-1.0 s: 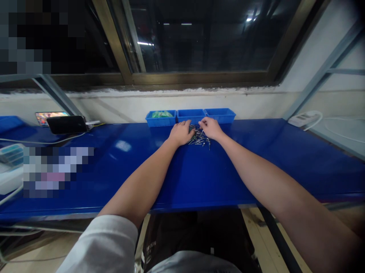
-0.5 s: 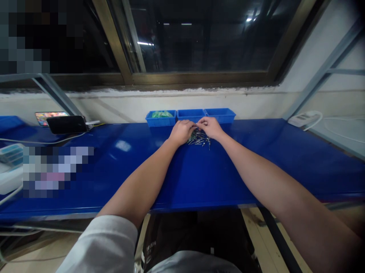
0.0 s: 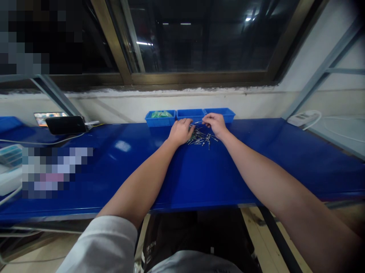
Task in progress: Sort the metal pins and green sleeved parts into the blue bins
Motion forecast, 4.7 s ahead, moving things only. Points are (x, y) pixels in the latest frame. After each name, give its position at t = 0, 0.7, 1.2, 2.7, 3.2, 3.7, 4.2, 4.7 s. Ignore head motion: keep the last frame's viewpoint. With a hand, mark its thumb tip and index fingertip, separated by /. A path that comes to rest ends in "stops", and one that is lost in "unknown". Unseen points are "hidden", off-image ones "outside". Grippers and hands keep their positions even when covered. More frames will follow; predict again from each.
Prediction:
metal pin: hidden hidden (198, 132) (209, 114) hidden hidden hidden hidden
left hand: (193, 126)/(192, 123) (194, 130)/(191, 126) (194, 132)/(191, 128) (194, 127)/(190, 125) (196, 130)/(190, 128) (198, 132)/(191, 129) (197, 132)/(191, 129) (195, 127)/(195, 124)
right hand: (202, 118)/(203, 120) (211, 122)/(213, 113) (199, 133)/(200, 133) (211, 118)/(210, 115) (209, 124)/(214, 113) (200, 132)/(200, 133) (200, 130)/(200, 132) (197, 123)/(198, 127)

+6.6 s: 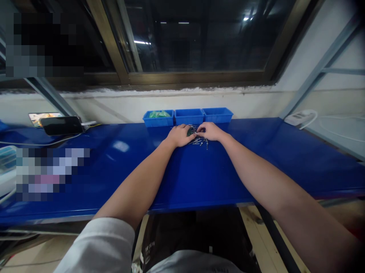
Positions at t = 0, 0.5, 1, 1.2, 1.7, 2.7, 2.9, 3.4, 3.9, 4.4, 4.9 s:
metal pin: hidden (196, 129) (194, 126) (193, 125) (205, 113) hidden hidden hidden hidden hidden hidden
metal pin: hidden hidden hidden hidden hidden hidden hidden (199, 131) (195, 126) (196, 122) hidden
left hand: (196, 135)/(191, 129) (195, 133)/(191, 126) (192, 129)/(192, 128) (191, 127)/(191, 128) (191, 126)/(187, 119) (193, 130)/(188, 124) (193, 130)/(188, 125) (193, 131)/(189, 126) (191, 128)/(192, 128) (191, 127)/(190, 125) (191, 127)/(188, 126)
right hand: (197, 134)/(196, 134) (198, 129)/(197, 131) (195, 127)/(195, 129) (194, 125)/(196, 126) (208, 119)/(206, 115) (199, 134)/(197, 131) (199, 134)/(197, 132) (200, 131)/(200, 134) (197, 127)/(197, 129) (200, 121)/(200, 123) (210, 122)/(213, 111)

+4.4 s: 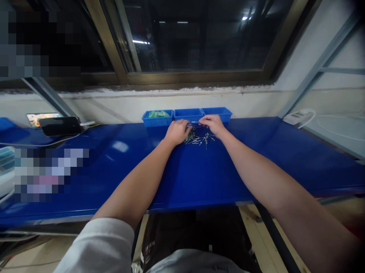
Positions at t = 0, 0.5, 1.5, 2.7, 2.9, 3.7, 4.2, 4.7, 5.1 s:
metal pin: hidden hidden hidden (192, 130) (192, 127) (193, 124) (205, 113) hidden hidden
left hand: (191, 127)/(189, 125) (190, 126)/(188, 126) (188, 131)/(188, 128) (190, 132)/(191, 127) (191, 131)/(191, 126) (190, 125)/(189, 128) (190, 126)/(188, 123) (192, 129)/(188, 124) (194, 134)/(190, 127)
right hand: (199, 121)/(199, 123) (209, 121)/(213, 111) (192, 134)/(196, 132) (193, 130)/(191, 130) (192, 127)/(191, 128) (193, 124)/(195, 125) (208, 118)/(206, 114) (206, 124)/(210, 112) (194, 135)/(194, 129)

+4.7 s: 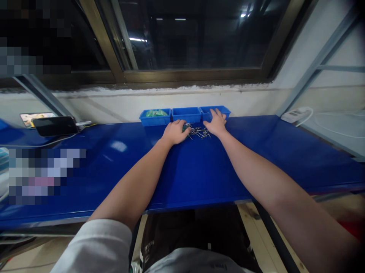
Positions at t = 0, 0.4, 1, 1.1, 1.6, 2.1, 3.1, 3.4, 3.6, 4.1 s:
metal pin: hidden hidden (192, 129) (192, 128) (192, 125) (192, 123) (203, 113) hidden hidden hidden
right hand: (204, 123)/(208, 111) (193, 134)/(192, 128) (193, 128)/(192, 130) (194, 127)/(192, 129) (196, 123)/(193, 125) (195, 121)/(196, 127) (205, 115)/(203, 112) (209, 119)/(213, 110) (207, 120)/(213, 111) (194, 133)/(193, 126)

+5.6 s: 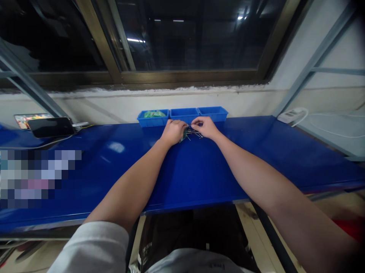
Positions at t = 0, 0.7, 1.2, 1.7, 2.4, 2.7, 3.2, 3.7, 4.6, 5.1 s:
left hand: (186, 126)/(186, 128) (185, 126)/(186, 128) (187, 128)/(184, 126) (190, 132)/(187, 128) (189, 133)/(187, 127) (189, 132)/(186, 127) (189, 128)/(190, 128) (186, 126)/(186, 128) (185, 127)/(185, 125) (189, 132)/(187, 128)
right hand: (190, 125)/(191, 126) (192, 126)/(192, 125) (207, 120)/(210, 110) (200, 124)/(200, 116) (193, 131)/(192, 132) (193, 129)/(192, 131) (191, 123)/(195, 132) (190, 124)/(192, 125) (204, 122)/(209, 110) (193, 131)/(192, 126)

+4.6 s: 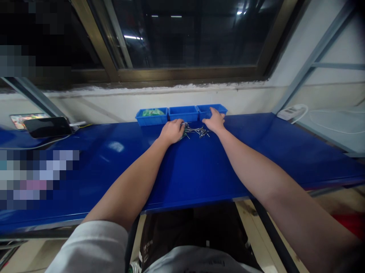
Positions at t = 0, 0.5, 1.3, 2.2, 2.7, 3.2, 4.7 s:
metal pin: hidden hidden (191, 127) (187, 123) (188, 122) (200, 112) hidden
right hand: (203, 120)/(208, 108) (192, 129)/(192, 124) (192, 127)/(190, 129) (187, 123)/(190, 122) (190, 123)/(191, 121) (203, 116)/(201, 111) (191, 130)/(191, 131)

